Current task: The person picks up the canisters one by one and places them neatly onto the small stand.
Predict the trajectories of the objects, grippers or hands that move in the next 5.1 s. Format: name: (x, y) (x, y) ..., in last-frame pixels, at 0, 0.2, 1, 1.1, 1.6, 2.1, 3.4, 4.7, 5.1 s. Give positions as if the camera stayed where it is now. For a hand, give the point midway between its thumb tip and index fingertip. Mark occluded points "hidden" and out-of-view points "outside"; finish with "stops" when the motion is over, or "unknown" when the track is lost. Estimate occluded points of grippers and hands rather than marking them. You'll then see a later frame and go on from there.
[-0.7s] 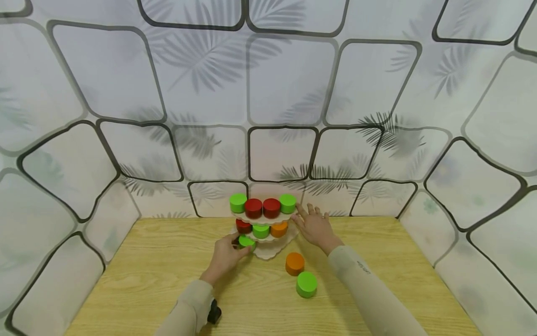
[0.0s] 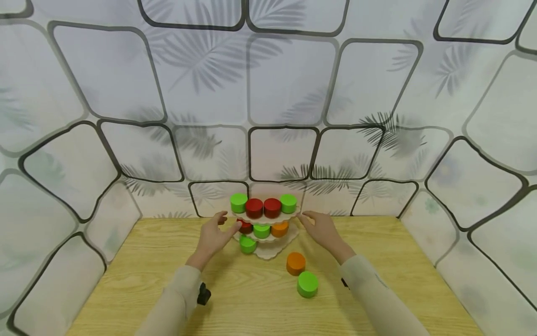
orange round canister: (295, 264) (295, 264) (295, 264) (295, 264) (295, 264) (293, 262) (276, 250) (268, 246) (268, 247)
right hand: (300, 214) (299, 226) (297, 254) (297, 256) (295, 258) (292, 259) (274, 248) (271, 247) (276, 247)

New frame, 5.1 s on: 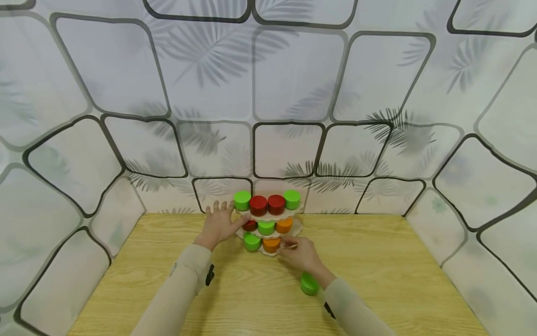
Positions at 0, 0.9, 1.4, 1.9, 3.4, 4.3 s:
green round canister: (310, 284) (310, 284) (311, 282) (311, 282) (293, 243) hidden
right hand: (280, 245) (311, 267) (310, 274) (309, 277) (291, 242) unknown

